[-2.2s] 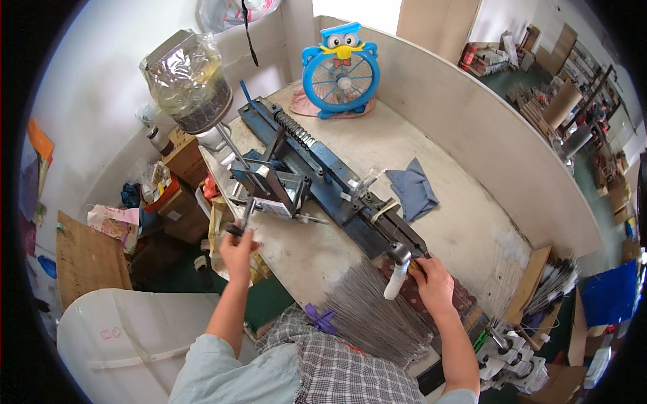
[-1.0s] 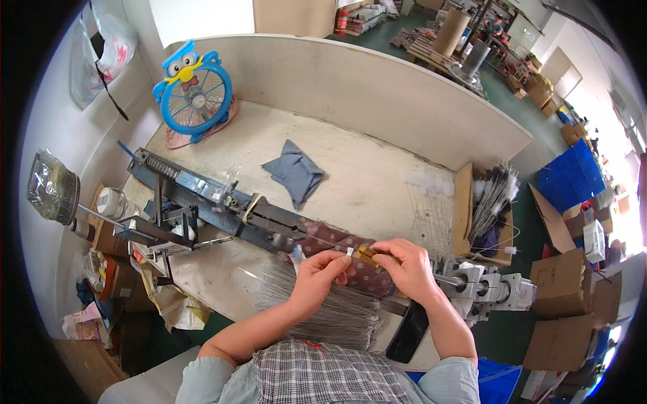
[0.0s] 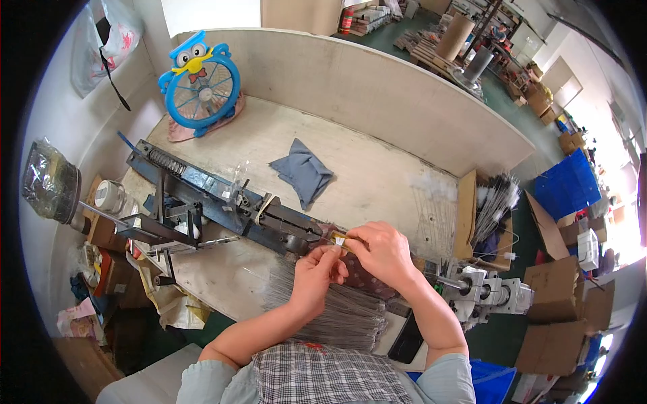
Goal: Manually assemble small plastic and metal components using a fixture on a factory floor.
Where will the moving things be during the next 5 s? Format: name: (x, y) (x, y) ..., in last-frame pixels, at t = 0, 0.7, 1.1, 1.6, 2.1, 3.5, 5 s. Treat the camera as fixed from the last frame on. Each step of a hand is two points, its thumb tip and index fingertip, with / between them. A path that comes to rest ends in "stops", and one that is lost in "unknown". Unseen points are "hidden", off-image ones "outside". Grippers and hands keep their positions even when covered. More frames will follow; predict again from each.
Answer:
small brass comb tool: (344, 239) (366, 250) (338, 241) (343, 247) (341, 246) (340, 241) hidden
left hand: (336, 248)/(343, 254) (338, 248)/(341, 254) (335, 250)/(340, 257) (333, 248)/(341, 258) (309, 239)/(337, 239) (330, 247)/(337, 241) (310, 244)/(314, 238)
right hand: (353, 240)/(355, 238) (378, 251)/(378, 247) (350, 244)/(352, 239) (352, 240)/(351, 239) (337, 252)/(345, 233) (347, 258)/(346, 241) (339, 257)/(337, 246)

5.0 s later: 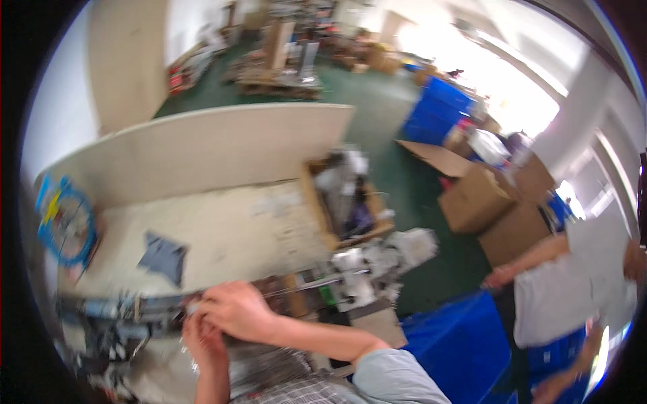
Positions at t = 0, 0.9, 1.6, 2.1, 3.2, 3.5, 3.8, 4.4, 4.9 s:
orange square tin with white discs: hidden hidden (117, 382) (117, 382) (114, 381) (114, 398) hidden hidden outside
red plastic bag: hidden hidden (104, 376) (104, 376) (103, 376) (102, 390) hidden hidden (402, 376)
left hand: (193, 314)/(195, 307) (204, 339)/(202, 324) (134, 378)/(132, 377) (138, 397)/(139, 401) (129, 390)/(129, 394) outside unknown
right hand: (211, 316)/(203, 308) (251, 338)/(244, 327) (202, 401)/(197, 396) outside/(191, 402) outside outside/(195, 403) outside/(198, 400) outside (412, 390)/(409, 349)

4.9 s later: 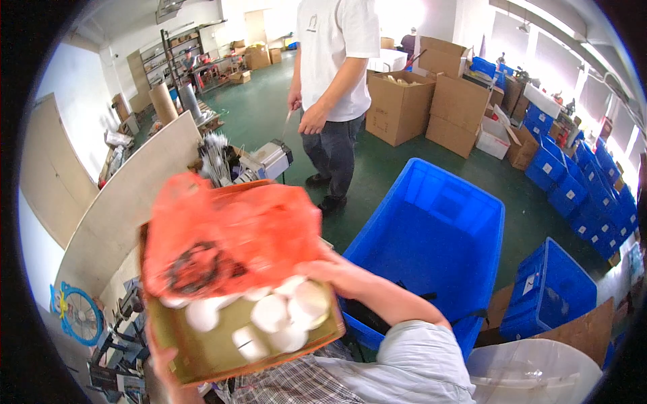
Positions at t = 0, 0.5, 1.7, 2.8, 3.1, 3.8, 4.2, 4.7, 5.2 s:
orange square tin with white discs: (241, 293) (359, 265) (345, 262) (353, 256) (355, 259) (371, 247) (391, 237) (407, 226) (403, 225)
red plastic bag: (231, 238) (370, 233) (375, 188) (543, 196) (540, 138) (531, 197) stops
left hand: (169, 351)/(157, 310) (301, 270)/(305, 247) (305, 268)/(311, 252) (306, 268)/(306, 249) (303, 272)/(306, 262) (325, 244)/(323, 238) (331, 242)/(326, 233) (277, 300)/(280, 290) (249, 306)/(253, 300)
right hand: (296, 269)/(286, 234) (404, 269)/(405, 259) (454, 121)/(445, 122) (573, 117)/(567, 114) (549, 87)/(552, 79) (413, 267)/(408, 265) (431, 263)/(426, 257) (440, 256)/(442, 249) (433, 254)/(440, 251)

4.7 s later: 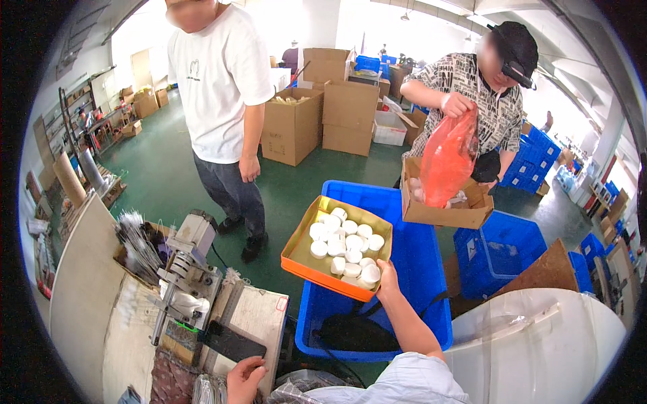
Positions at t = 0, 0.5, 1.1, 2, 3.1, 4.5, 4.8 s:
orange square tin with white discs: (338, 247) (334, 249) (331, 250) (311, 256) (335, 249) (332, 244) (329, 242)
red plastic bag: (449, 157) (449, 157) (449, 157) (449, 157) (354, 321) (343, 316) (343, 316)
left hand: (262, 369)/(257, 357) (243, 386)/(239, 378) (245, 388)/(244, 379) (320, 314)/(288, 257) (334, 323)/(333, 320) outside/(217, 397) outside/(215, 402)
right hand: (378, 261)/(376, 253) (372, 263)/(376, 256) (369, 265)/(372, 260) (370, 264)/(364, 258) (373, 265)/(378, 255) (369, 256)/(374, 248) (366, 256)/(369, 249)

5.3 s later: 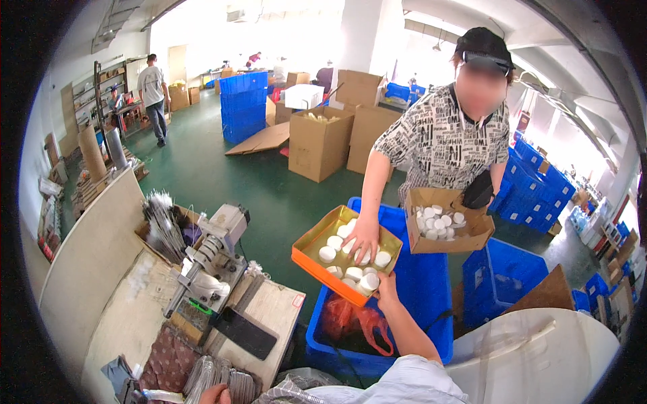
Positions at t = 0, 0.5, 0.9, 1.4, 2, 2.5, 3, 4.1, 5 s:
orange square tin with white discs: (347, 254) (347, 255) (348, 254) (348, 255) (350, 252) (349, 243) (348, 244) (221, 340) hidden
left hand: (224, 393)/(220, 386) (230, 393)/(226, 386) (235, 392)/(231, 385) (95, 349)/(73, 331) (152, 351)/(132, 334) (170, 354)/(152, 336) (178, 360)/(170, 344) outside/(184, 379) unknown
right hand: (376, 273)/(384, 266) (379, 271)/(384, 266) (378, 273)/(385, 266) (377, 273)/(385, 266) (380, 281)/(387, 269) (389, 274)/(391, 261) (387, 269)/(388, 258) (297, 295)/(290, 294) unknown

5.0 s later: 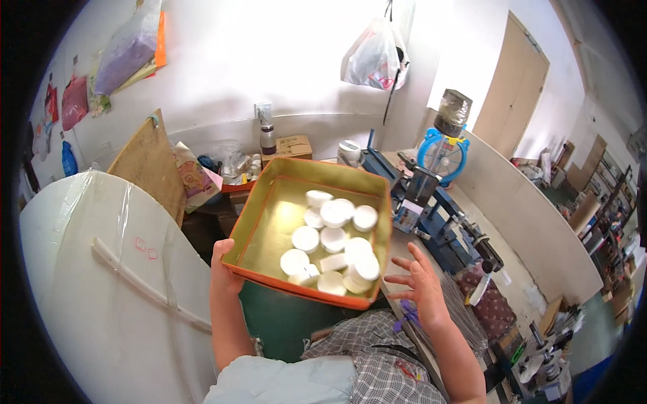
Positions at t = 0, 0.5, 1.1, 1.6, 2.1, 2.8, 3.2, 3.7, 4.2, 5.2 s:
orange square tin with white discs: (310, 232) (261, 199) (296, 202) (298, 201) (295, 203) (294, 192) (298, 194) (302, 203) stops
thin wire brush with white tip: hidden hidden hidden hidden hidden hidden hidden hidden (500, 283) (488, 317)
left hand: (229, 239)/(250, 233) (241, 233)/(233, 230) (276, 233)/(274, 230) (268, 225)/(265, 218) (265, 233)/(260, 229) (263, 209)/(263, 201) (270, 217)/(269, 211) (283, 233)/(272, 232) (270, 241)/(268, 238) (361, 226)/(349, 219)
right hand: (412, 263)/(409, 250) (383, 301)/(383, 295) (383, 294)/(384, 303) (386, 292)/(388, 305) (384, 290)/(387, 303) (384, 285)/(387, 298) (382, 284)/(385, 296) (376, 290)/(378, 304) (446, 298)/(449, 293) (514, 339)/(517, 331)

